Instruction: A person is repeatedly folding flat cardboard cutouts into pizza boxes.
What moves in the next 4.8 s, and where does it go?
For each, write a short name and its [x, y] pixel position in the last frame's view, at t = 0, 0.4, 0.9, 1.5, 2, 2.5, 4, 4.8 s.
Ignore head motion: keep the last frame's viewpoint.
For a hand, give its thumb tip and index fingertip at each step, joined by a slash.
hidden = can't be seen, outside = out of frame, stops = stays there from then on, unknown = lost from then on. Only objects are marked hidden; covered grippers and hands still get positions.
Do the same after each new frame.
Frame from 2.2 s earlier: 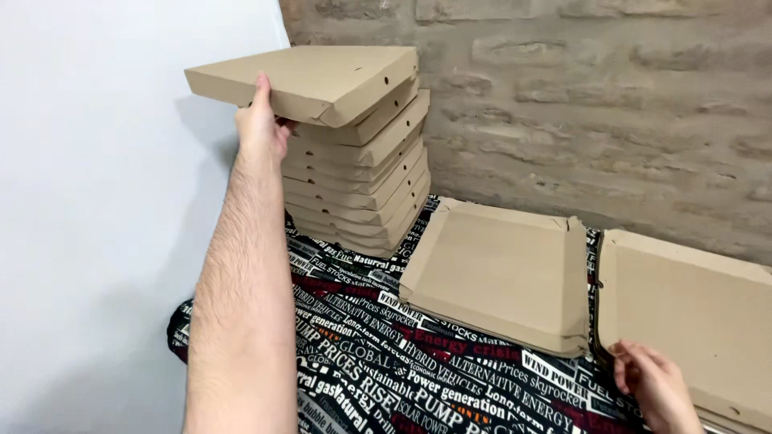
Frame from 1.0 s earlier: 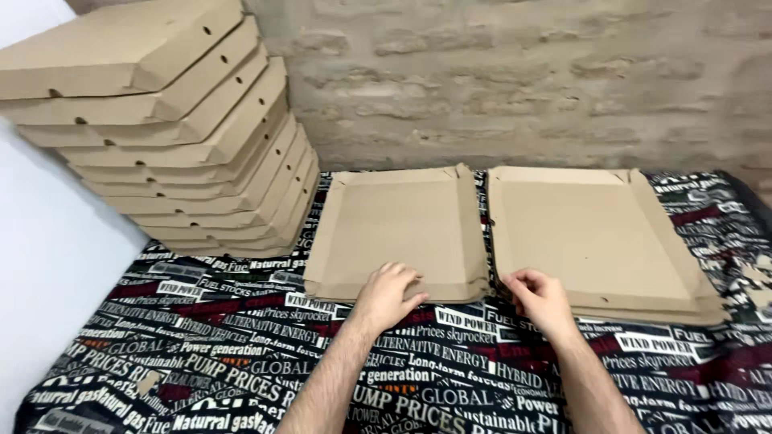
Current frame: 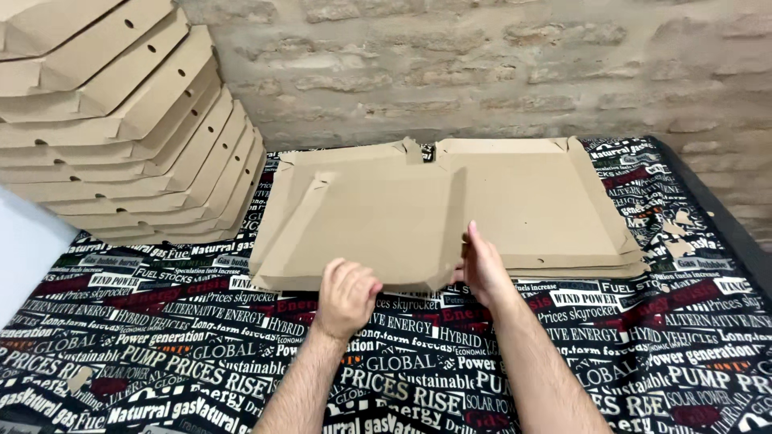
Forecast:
cardboard pizza box base: [368, 229] [399, 225] [440, 208] [449, 198] [443, 200] [433, 223] [427, 231] [451, 205]
left hand: [384, 287]/[376, 282] [413, 314]/[394, 288] [404, 281]/[401, 275] [402, 278]/[399, 275] [379, 267]/[374, 263] [339, 259]/[331, 237] [326, 259]/[308, 240] [410, 294]/[400, 288]
right hand: [469, 218]/[451, 237] [464, 229]/[464, 238] [476, 223]/[474, 226] [465, 226]/[467, 225] [539, 226]/[485, 218] [499, 223]/[492, 228] [518, 216]/[500, 219] [505, 216]/[503, 217]

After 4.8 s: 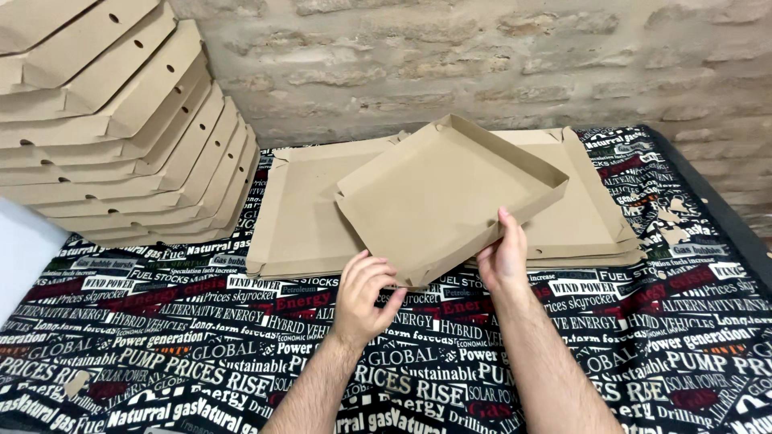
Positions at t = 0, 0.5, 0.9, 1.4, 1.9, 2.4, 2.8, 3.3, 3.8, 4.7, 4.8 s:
cardboard pizza box base: [446, 199] [446, 192] [446, 189] [444, 193] [436, 216] [360, 235] [352, 247] [355, 244] [353, 244] [345, 247] [345, 247]
cardboard pizza box lid with holes: [573, 217] [573, 217] [573, 217] [573, 217] [573, 217] [573, 217] [573, 217] [549, 211] [548, 207] [623, 209] [629, 205]
left hand: [408, 288]/[398, 283] [404, 280]/[400, 281] [406, 281]/[402, 282] [396, 271]/[388, 265] [347, 267]/[342, 263] [275, 307]/[269, 307] [298, 324]/[277, 306] [299, 323]/[279, 306] [295, 322]/[276, 303] [461, 222]/[460, 213] [466, 216]/[467, 211]
right hand: [501, 209]/[498, 210] [494, 215]/[493, 212] [494, 218]/[494, 212] [508, 208]/[486, 205] [544, 208]/[513, 212] [451, 230]/[447, 234] [468, 233]/[466, 234] [472, 260]/[487, 240] [484, 263]/[490, 251] [532, 214]/[534, 219] [527, 213]/[530, 217]

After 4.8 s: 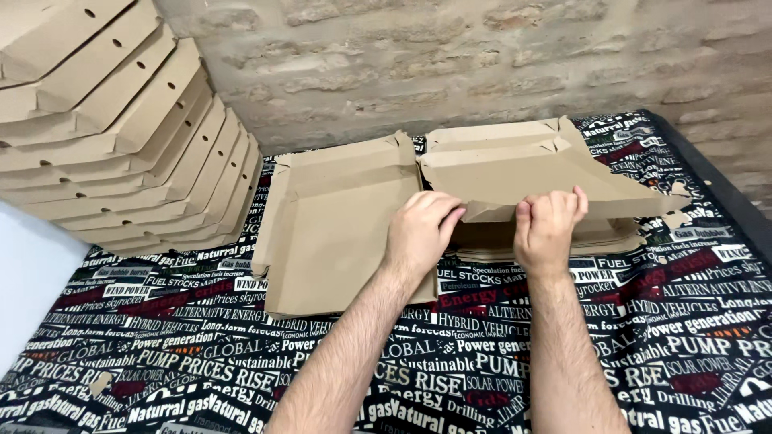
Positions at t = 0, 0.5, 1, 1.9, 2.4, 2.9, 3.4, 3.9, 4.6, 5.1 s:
cardboard pizza box lid with holes: [533, 181] [550, 176] [555, 165] [432, 181] [363, 172] [359, 169] [368, 164] [359, 151] [427, 192] [387, 159]
left hand: [460, 210]/[461, 204] [467, 213]/[473, 207] [463, 217]/[453, 199] [372, 250]/[354, 220] [412, 271]/[399, 259] [407, 265]/[401, 263] [406, 265]/[403, 266] [407, 262]/[402, 255] [358, 250]/[352, 229] [414, 269]/[412, 262]
right hand: [521, 203]/[526, 207] [516, 204]/[521, 209] [454, 239]/[464, 245] [524, 196]/[514, 200] [510, 205]/[508, 204] [511, 211]/[508, 207] [506, 217]/[506, 209] [495, 213]/[497, 201] [538, 195]/[526, 203] [497, 213]/[492, 209]

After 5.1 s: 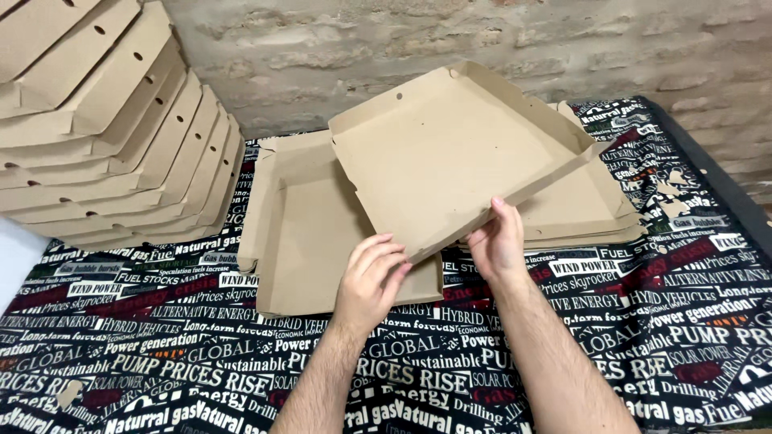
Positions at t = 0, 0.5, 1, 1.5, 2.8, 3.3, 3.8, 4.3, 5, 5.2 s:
cardboard pizza box base: [332, 241] [332, 241] [332, 241] [332, 241] [332, 241] [332, 241] [340, 238] [348, 239] [345, 249] [327, 260]
cardboard pizza box lid with holes: [458, 159] [449, 168] [458, 157] [456, 152] [466, 160] [471, 148] [576, 118] [446, 132] [388, 159] [367, 181]
left hand: [412, 265]/[409, 257] [407, 264]/[404, 266] [406, 260]/[403, 260] [409, 261]/[402, 251] [418, 273]/[411, 269] [410, 265]/[407, 259] [295, 325]/[247, 267] [312, 316]/[283, 295] [319, 321]/[291, 306] [319, 321]/[291, 307]
right hand: [494, 203]/[488, 198] [507, 195]/[487, 191] [493, 209]/[489, 199] [487, 209]/[484, 194] [506, 197]/[507, 189] [505, 198]/[514, 187] [590, 173]/[599, 159] [468, 202]/[481, 172] [427, 225]/[430, 184] [407, 253]/[410, 203]

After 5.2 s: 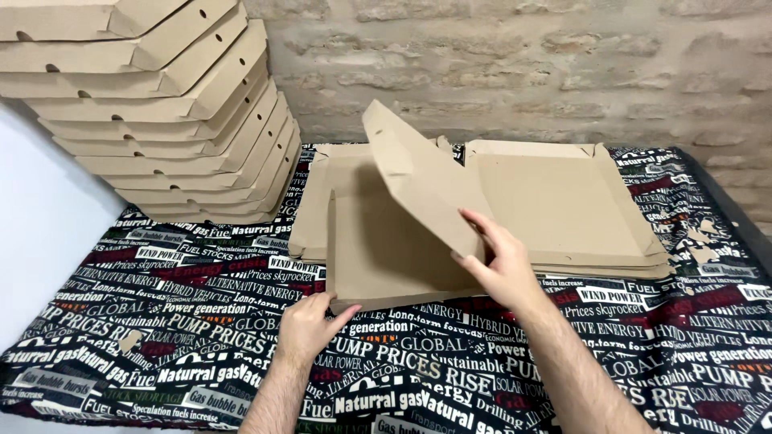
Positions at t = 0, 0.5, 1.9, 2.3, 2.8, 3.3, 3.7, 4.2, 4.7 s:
cardboard pizza box base: [392, 247] [372, 284] [406, 240] [384, 284] hidden hidden hidden hidden hidden
cardboard pizza box lid with holes: [428, 187] [415, 218] [385, 172] [394, 213] [406, 220] [406, 221] [403, 220] [406, 219] [397, 226]
left hand: [359, 312]/[334, 296] [348, 305]/[328, 281] [349, 299]/[327, 272] [346, 292]/[326, 278] [342, 295]/[329, 262] [342, 298]/[328, 265] [338, 296]/[325, 263] [339, 295]/[329, 262] [315, 285]/[315, 271]
right hand: [456, 255]/[463, 211] [413, 279]/[405, 246] [381, 182]/[381, 166] [404, 270]/[385, 248] [477, 248]/[480, 233] [488, 276]/[491, 268] [491, 264]/[487, 264] [490, 267]/[492, 254] [472, 256]/[475, 267]

